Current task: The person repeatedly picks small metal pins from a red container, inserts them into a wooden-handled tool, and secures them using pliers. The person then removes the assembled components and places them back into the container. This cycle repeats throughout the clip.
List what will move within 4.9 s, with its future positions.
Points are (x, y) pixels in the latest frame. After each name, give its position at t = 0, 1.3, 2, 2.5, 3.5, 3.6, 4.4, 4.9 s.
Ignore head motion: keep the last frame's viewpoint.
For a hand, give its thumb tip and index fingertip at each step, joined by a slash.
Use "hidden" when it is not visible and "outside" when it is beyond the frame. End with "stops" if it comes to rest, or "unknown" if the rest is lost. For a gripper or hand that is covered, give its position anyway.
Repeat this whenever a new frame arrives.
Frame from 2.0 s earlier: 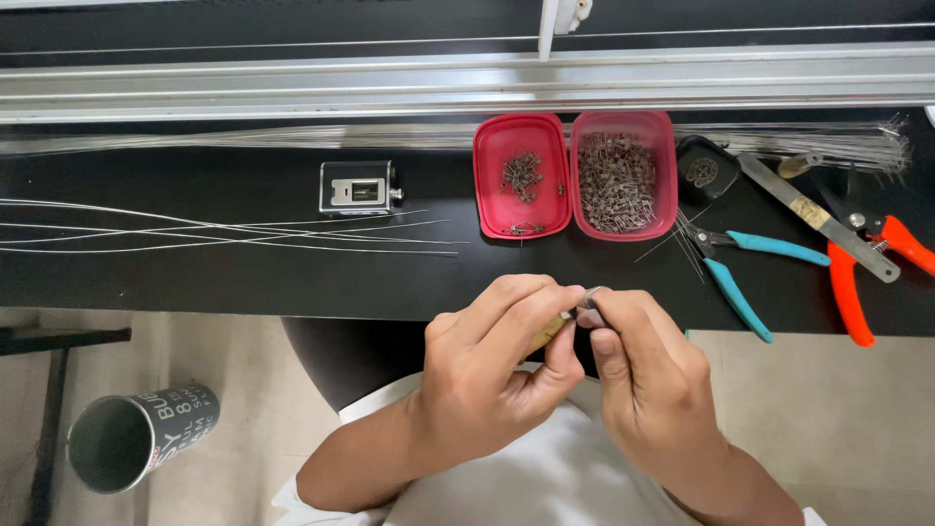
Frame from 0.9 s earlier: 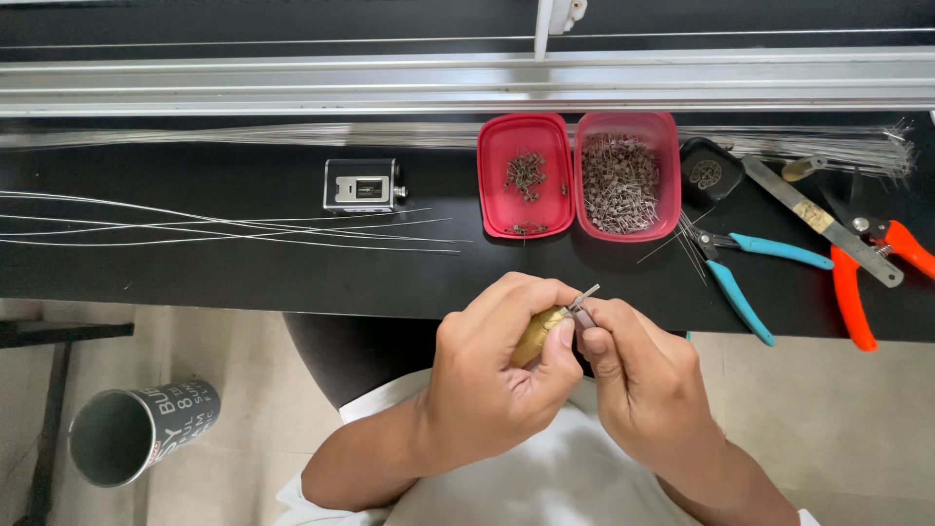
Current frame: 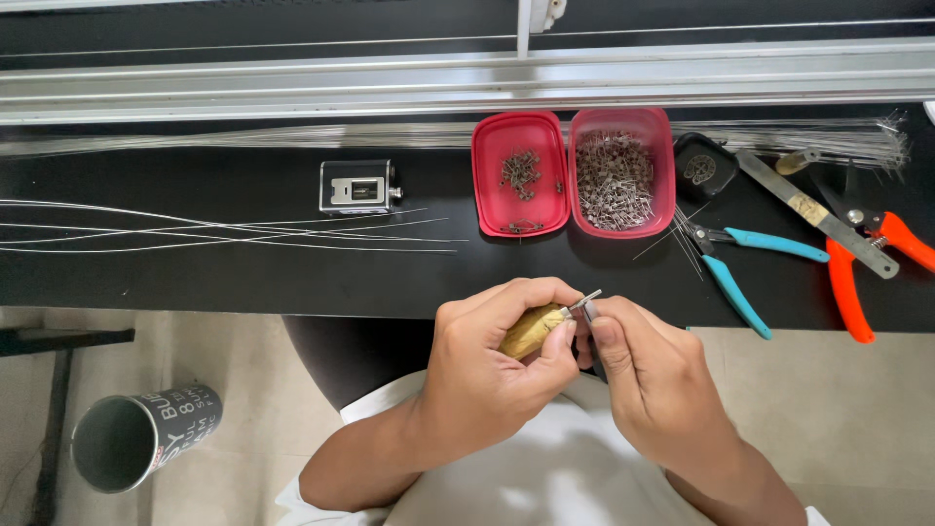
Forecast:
wooden-handled tool with metal tip: (536, 327) (542, 331) (540, 301) (503, 186) (514, 265) (523, 288) (536, 333) (524, 333)
black-handled needle-nose pliers: (593, 324) (603, 315) (666, 302) (664, 307) (655, 275) (644, 279) (653, 310) (583, 317)
small metal wire pin: hidden hidden hidden hidden (581, 257) (588, 283) (585, 308) (573, 303)
left hand: (563, 327)/(577, 305) (579, 327)/(588, 303) (573, 298)/(579, 287) (509, 206)/(511, 173) (562, 258)/(564, 269) (584, 280)/(589, 285) (564, 329)/(577, 303) (552, 326)/(563, 305)
right hand: (603, 325)/(580, 340) (618, 334)/(605, 301) (680, 302)/(646, 310) (674, 312)/(643, 319) (616, 280)/(600, 252) (604, 289)/(594, 272) (593, 315)/(610, 261) (594, 335)/(577, 309)

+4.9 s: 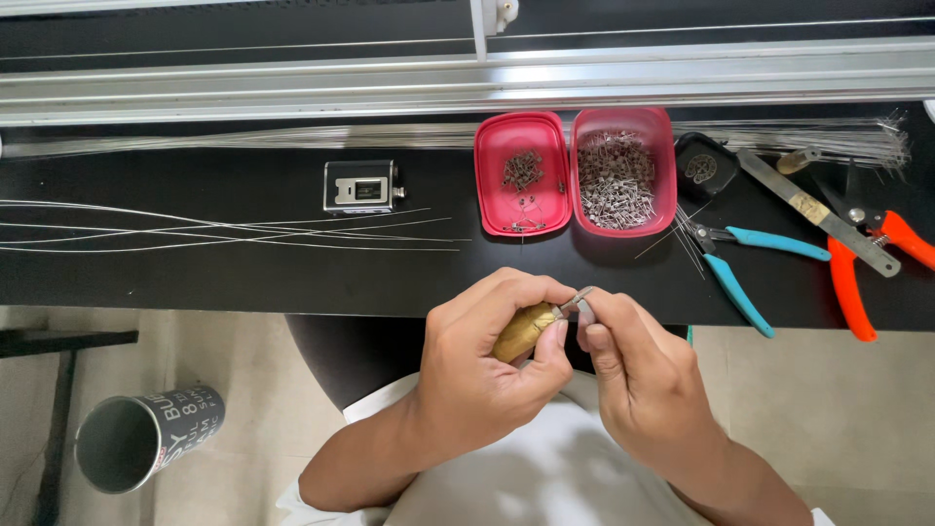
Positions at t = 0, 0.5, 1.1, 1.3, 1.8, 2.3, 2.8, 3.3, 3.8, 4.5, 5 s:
wooden-handled tool with metal tip: (527, 329) (512, 318) (518, 322) (521, 326) (526, 322) (556, 228) (489, 190) (532, 305) (545, 340) (532, 331) (575, 312)
black-handled needle-nose pliers: (586, 314) (594, 317) (570, 314) (570, 316) (577, 312) (642, 309) (635, 309) (641, 285) (669, 311) (597, 315) (588, 320)
small metal wire pin: hidden hidden hidden hidden hidden hidden hidden (592, 291) (607, 312) (584, 301) (576, 305)
left hand: (555, 322)/(566, 301) (536, 313)/(546, 292) (545, 319)/(561, 302) (547, 326)/(557, 304) (549, 323)/(561, 303) (570, 232)/(584, 155) (483, 207)/(472, 210) (585, 301)/(589, 296) (574, 339)/(596, 312) (559, 322)/(571, 306) (548, 316)/(573, 308)
right hand: (597, 332)/(580, 306) (603, 336)/(580, 312) (582, 326)/(565, 326) (580, 329)/(570, 341) (589, 322)/(572, 344) (656, 309)/(622, 318) (637, 320)/(613, 330) (603, 299)/(595, 278) (619, 311)/(617, 304) (607, 331)/(587, 311) (602, 333)/(588, 353)

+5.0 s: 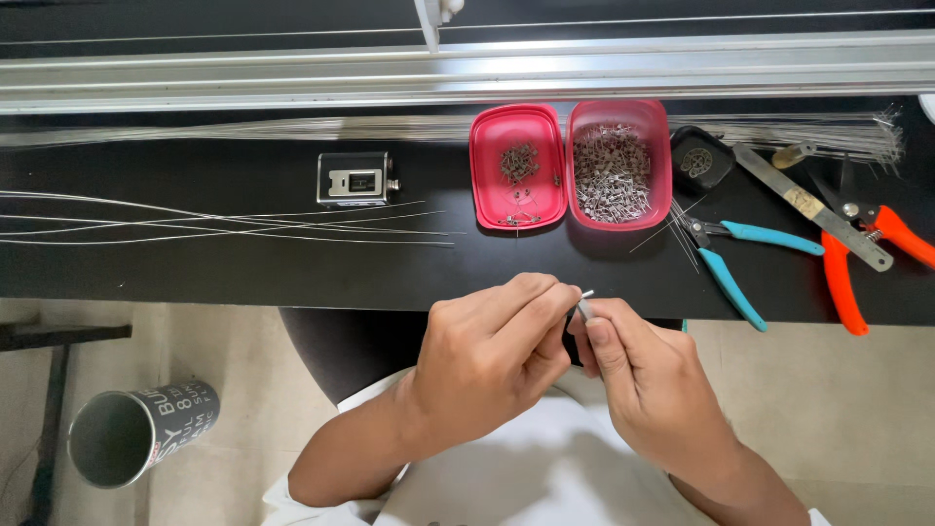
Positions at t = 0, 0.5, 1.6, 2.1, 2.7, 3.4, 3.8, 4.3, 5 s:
wooden-handled tool with metal tip: (573, 304) (528, 326) (533, 300) (493, 152) (505, 220) (541, 337) (546, 327) (533, 322) (527, 320)
black-handled needle-nose pliers: (586, 313) (573, 318) (605, 302) (615, 307) (668, 299) (681, 317) (662, 309) (588, 304) (577, 312)
small metal wire pin: hidden hidden hidden hidden hidden (612, 311) (595, 305) (581, 293) (569, 298)
left hand: (546, 308)/(571, 300) (547, 317)/(561, 301) (556, 300)/(572, 285) (500, 165)/(490, 172) (545, 213)/(547, 208) (580, 335)/(599, 310) (572, 325)/(590, 300) (558, 316)/(574, 293) (552, 312)/(567, 297)
right hand: (599, 326)/(585, 346) (586, 335)/(568, 319) (616, 312)/(592, 319) (624, 317)/(599, 326) (619, 289)/(622, 278) (623, 314)/(627, 304) (602, 323)/(620, 259) (600, 322)/(578, 303) (588, 326)/(573, 313)

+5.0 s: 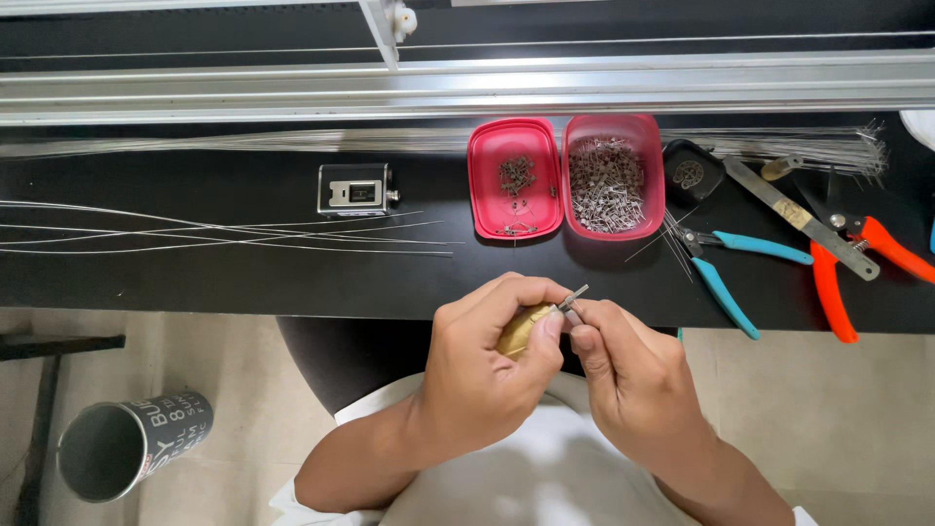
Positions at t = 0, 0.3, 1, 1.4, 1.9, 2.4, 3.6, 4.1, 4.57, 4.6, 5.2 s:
wooden-handled tool with metal tip: (526, 327) (530, 332) (533, 311) (533, 205) (482, 170) (521, 297) (530, 329) (550, 323) (521, 331) (522, 333) (533, 339)
black-handled needle-nose pliers: (574, 320) (578, 323) (631, 306) (671, 314) (664, 314) (655, 299) (595, 313) (582, 318) (583, 319) (581, 319) (581, 329)
small metal wire pin: hidden hidden hidden hidden hidden (585, 286) (580, 298) (577, 305) (564, 302) (565, 304) (575, 319)
left hand: (550, 319)/(565, 305) (559, 328)/(570, 312) (563, 306)/(571, 290) (546, 211)/(560, 149) (499, 168)/(478, 191) (570, 286)/(566, 289) (558, 319)/(570, 295) (550, 319)/(566, 303) (542, 320)/(552, 301) (543, 323)/(553, 303) (559, 336)/(572, 318)
right hand: (586, 334)/(570, 321) (591, 336)/(576, 342) (643, 308)/(608, 311) (648, 343)/(636, 275) (641, 342)/(628, 285) (598, 298)/(600, 285) (606, 332)/(589, 297) (595, 333)/(572, 326) (594, 339)/(574, 318) (590, 340)/(571, 317) (591, 344)/(578, 355)

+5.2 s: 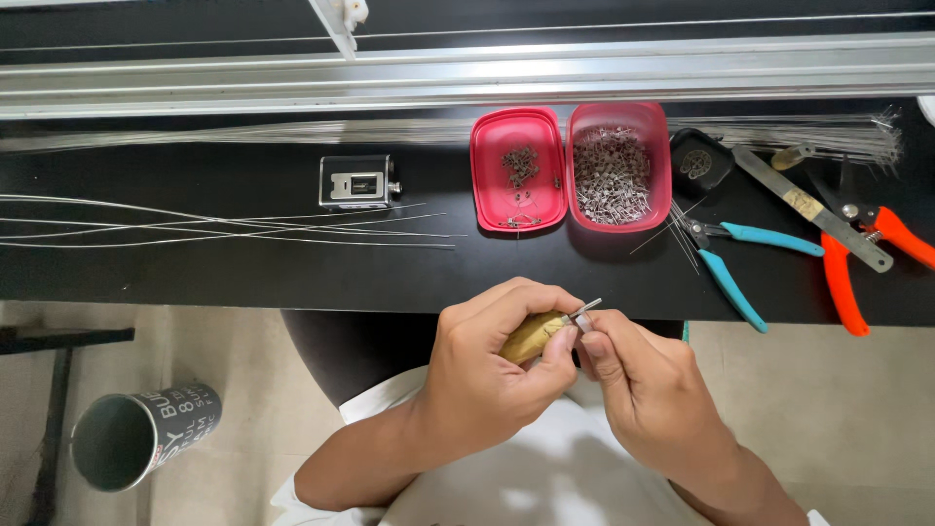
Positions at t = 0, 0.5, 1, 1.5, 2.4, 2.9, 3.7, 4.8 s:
wooden-handled tool with metal tip: (536, 335) (533, 338) (542, 267) (495, 169) (467, 182) (488, 211) (465, 206) (531, 316)
black-handled needle-nose pliers: (584, 324) (589, 329) (653, 311) (633, 326) (623, 327) (638, 294) (623, 295) (654, 314)
small metal wire pin: (579, 314) (581, 317) (586, 260) hidden hidden hidden hidden hidden
left hand: (562, 332)/(575, 313) (560, 337)/(570, 315) (570, 266)/(583, 259) (500, 178)/(489, 181) (489, 178)/(470, 201) (518, 207)/(522, 204) (492, 197)/(498, 201) (578, 319)/(585, 319)
right hand: (595, 339)/(582, 350) (600, 341)/(579, 349) (649, 320)/(633, 320) (614, 335)/(608, 334) (597, 338)/(595, 340) (596, 292)/(591, 289) (581, 299)/(582, 291) (613, 306)/(604, 297)

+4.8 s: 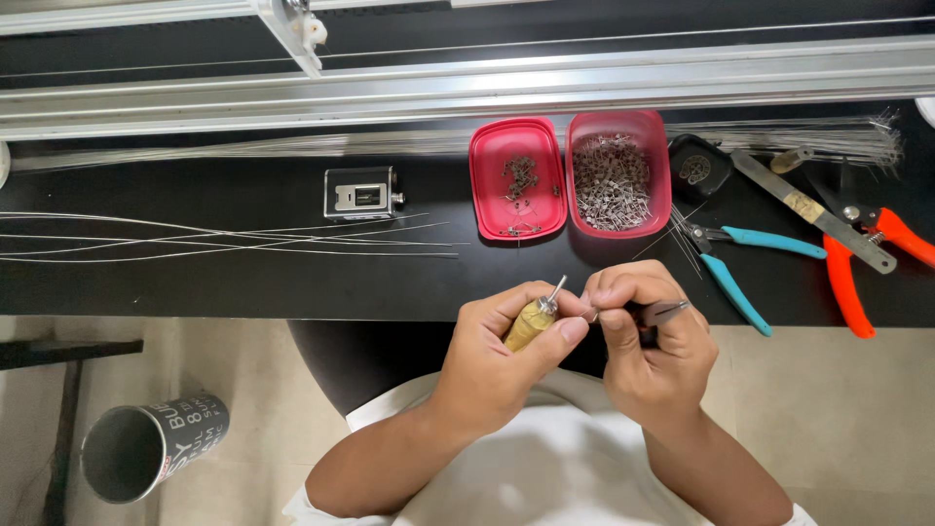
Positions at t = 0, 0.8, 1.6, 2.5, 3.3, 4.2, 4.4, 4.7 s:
wooden-handled tool with metal tip: (532, 321) (529, 340) (532, 347) (518, 330) (522, 330) (518, 331) (517, 351) (522, 369)
black-handled needle-nose pliers: (653, 317) (664, 313) (660, 327) (578, 313) (568, 319) (583, 330) (647, 364) (651, 380)
small metal wire pin: (592, 314) (596, 309) (591, 322) (567, 302) (559, 308) (567, 316) (575, 349) (584, 368)
left hand: (578, 324)/(584, 323) (562, 335)/(584, 305) (560, 347)/(577, 320) (549, 321)/(559, 295) (540, 323)/(555, 306) (544, 333)/(561, 314) (546, 354)/(571, 347) (549, 378)/(578, 364)
right hand: (612, 310)/(604, 301) (608, 306)/(616, 292) (606, 322)/(614, 312) (590, 332)/(573, 313) (580, 334)/(566, 322) (593, 344)/(568, 345) (572, 387)/(604, 315) (577, 389)/(602, 347)

